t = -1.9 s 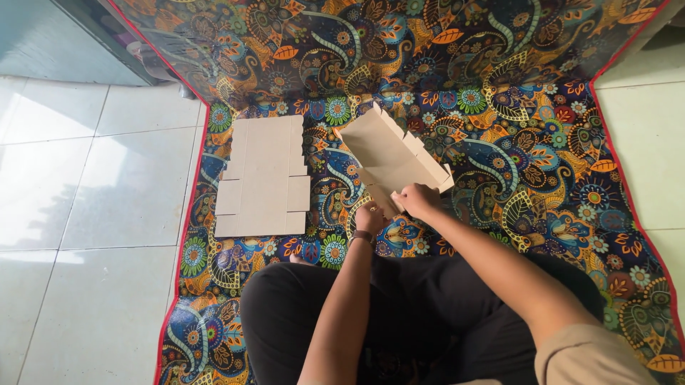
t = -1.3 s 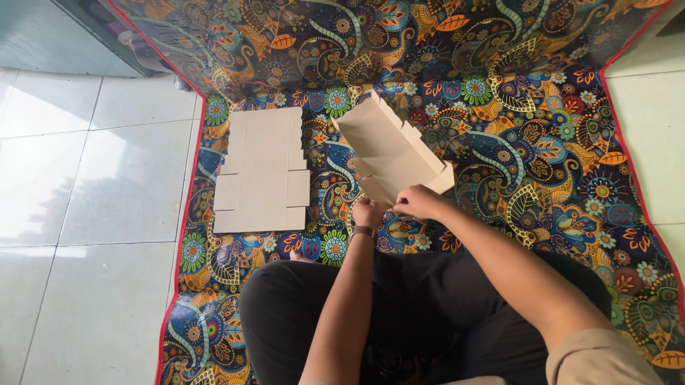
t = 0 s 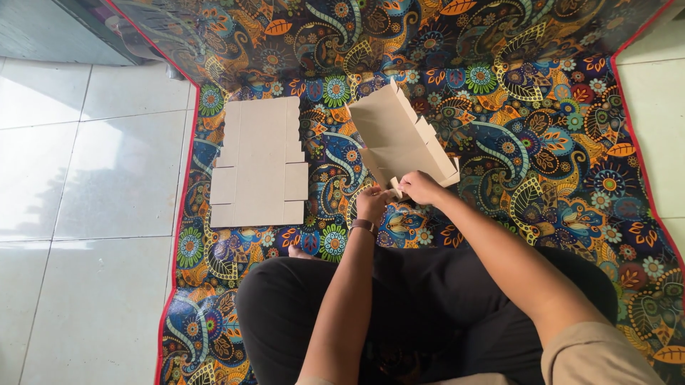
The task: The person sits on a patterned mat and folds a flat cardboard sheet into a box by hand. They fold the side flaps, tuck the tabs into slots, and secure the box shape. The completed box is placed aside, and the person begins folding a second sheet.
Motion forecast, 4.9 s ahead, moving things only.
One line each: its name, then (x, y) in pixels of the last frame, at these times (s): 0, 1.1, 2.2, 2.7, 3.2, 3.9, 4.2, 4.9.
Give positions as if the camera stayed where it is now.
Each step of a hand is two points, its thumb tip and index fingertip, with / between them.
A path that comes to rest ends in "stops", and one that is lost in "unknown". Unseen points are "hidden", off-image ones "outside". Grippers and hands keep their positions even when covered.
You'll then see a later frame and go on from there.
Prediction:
partly folded brown cardboard box: (400, 143) (401, 142) (402, 142) (409, 147) (414, 153) (412, 156) (412, 156) (400, 163)
left hand: (389, 190)/(380, 188) (399, 191)/(385, 187) (392, 192)/(389, 189) (410, 205)/(391, 191) (394, 197)/(390, 190) (387, 200)/(384, 199) (393, 204)/(387, 199) (361, 199)/(361, 194)
right hand: (401, 188)/(402, 194) (399, 189)/(402, 193) (402, 191)/(395, 191) (396, 195)/(391, 192) (396, 200)/(390, 200) (385, 208)/(382, 203) (390, 206)/(389, 203) (419, 174)/(437, 168)

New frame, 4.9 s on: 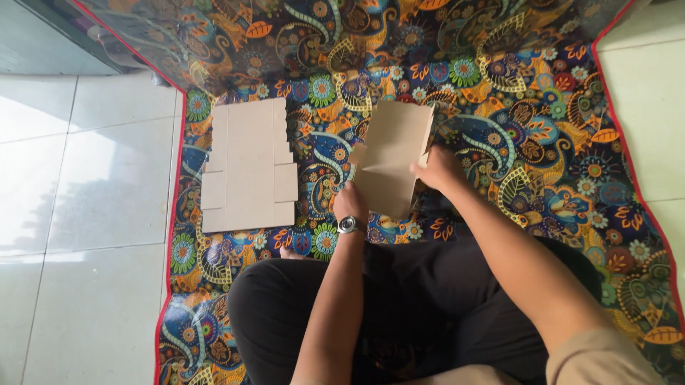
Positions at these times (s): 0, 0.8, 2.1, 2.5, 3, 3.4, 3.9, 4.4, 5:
partly folded brown cardboard box: (391, 159) (378, 153) (363, 153) (359, 154) stops
left hand: (354, 196)/(354, 191) (393, 209)/(393, 209) (376, 194)/(377, 197) (375, 192)/(375, 193) (374, 196)/(376, 193) (375, 197)/(375, 194) (374, 197)/(377, 193) (378, 199)/(380, 193) (381, 198)/(386, 190)
right hand: (409, 168)/(427, 162) (420, 193)/(422, 194) (397, 200)/(396, 197) (387, 197)/(390, 203) (384, 196)/(388, 204) (385, 197)/(387, 205) (388, 197)/(389, 204) (385, 200)/(386, 203) (388, 198)/(389, 197)

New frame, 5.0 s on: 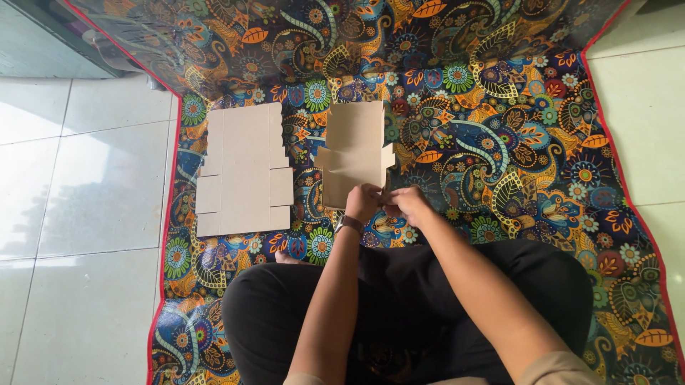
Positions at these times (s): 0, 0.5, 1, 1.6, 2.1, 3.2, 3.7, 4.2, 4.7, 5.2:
partly folded brown cardboard box: (354, 157) (358, 158) (357, 158) (352, 163) (369, 149) (416, 184) (416, 180) (418, 185) stops
left hand: (377, 197)/(381, 189) (370, 200)/(377, 200) (378, 199)/(384, 192) (367, 191)/(359, 183) (367, 189)/(342, 161) (367, 182)/(366, 182) (368, 185)/(372, 187) stops
right hand: (383, 197)/(384, 196) (385, 203)/(385, 198) (375, 208)/(384, 198) (386, 200)/(388, 198) (393, 187)/(393, 184) (379, 178)/(383, 171) (378, 189)/(380, 183) (380, 189)/(391, 180) (386, 189)/(397, 176) (383, 190)/(383, 185)

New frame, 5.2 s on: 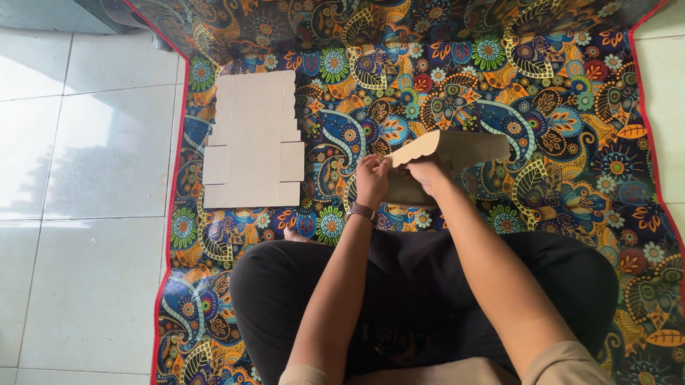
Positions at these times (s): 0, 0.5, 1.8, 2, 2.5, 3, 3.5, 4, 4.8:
left hand: (390, 161)/(387, 164) (389, 164)/(385, 166) (393, 165)/(382, 152) (391, 165)/(377, 144) (391, 171)/(386, 149) (388, 171)/(382, 148) (387, 173)/(384, 146) (387, 170)/(383, 141) (394, 169)/(388, 141)
right hand: (399, 166)/(400, 161) (400, 167)/(399, 164) (396, 162)/(400, 147) (392, 161)/(399, 148) (387, 162)/(398, 155) (393, 161)/(399, 149) (396, 160)/(390, 158) (445, 177)/(436, 173) (467, 225)/(456, 220)

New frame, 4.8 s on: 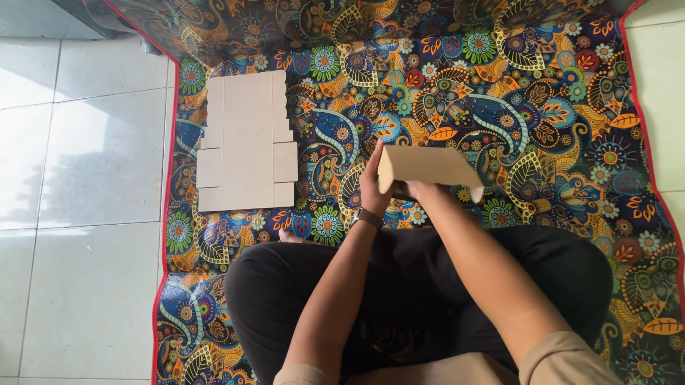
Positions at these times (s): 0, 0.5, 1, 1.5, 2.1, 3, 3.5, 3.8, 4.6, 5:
partly folded brown cardboard box: (426, 171) (426, 168) (386, 173) (362, 148) (336, 165) (342, 165) stops
left hand: (386, 165)/(378, 138) (385, 170)/(378, 141) (362, 182)/(361, 180) (357, 164)/(350, 173) (349, 139)/(350, 155) (365, 155)/(371, 169) (378, 160)/(372, 161) (379, 160)/(372, 153) (379, 158)/(378, 157) (380, 157)/(375, 159)
right hand: (461, 218)/(450, 213) (386, 172)/(377, 170) (379, 174)/(374, 172) (398, 148)/(427, 132) (371, 172)/(366, 154) (376, 160)/(385, 146) (385, 154)/(386, 152) (388, 157)/(385, 160) (395, 156)/(394, 163) (394, 156)/(393, 162)

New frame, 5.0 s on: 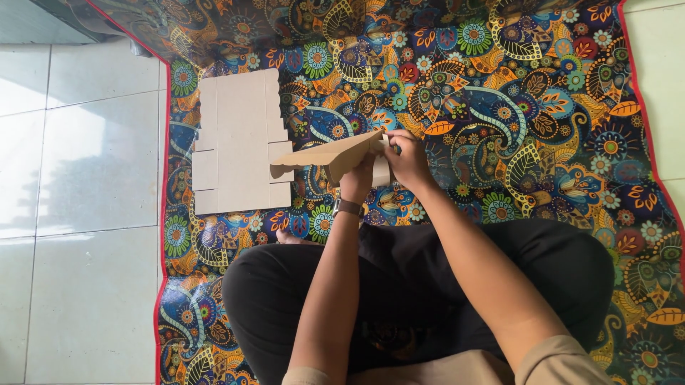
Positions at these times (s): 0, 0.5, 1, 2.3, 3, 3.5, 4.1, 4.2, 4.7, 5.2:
left hand: (374, 148)/(370, 151) (381, 150)/(375, 152) (381, 154)/(375, 151) (370, 145)/(366, 148) (370, 148)/(364, 144) (376, 160)/(367, 156) (378, 157)/(378, 158) (380, 158)/(379, 159) (384, 174)/(378, 171) (372, 175)/(373, 176)
right hand: (388, 146)/(387, 153) (388, 143)/(390, 151) (388, 140)/(391, 150) (385, 144)/(389, 152) (384, 146)/(388, 154) (384, 147)/(389, 154) (379, 150)/(382, 158) (380, 151)/(381, 157) (379, 166)/(379, 162) (384, 174)/(381, 167)

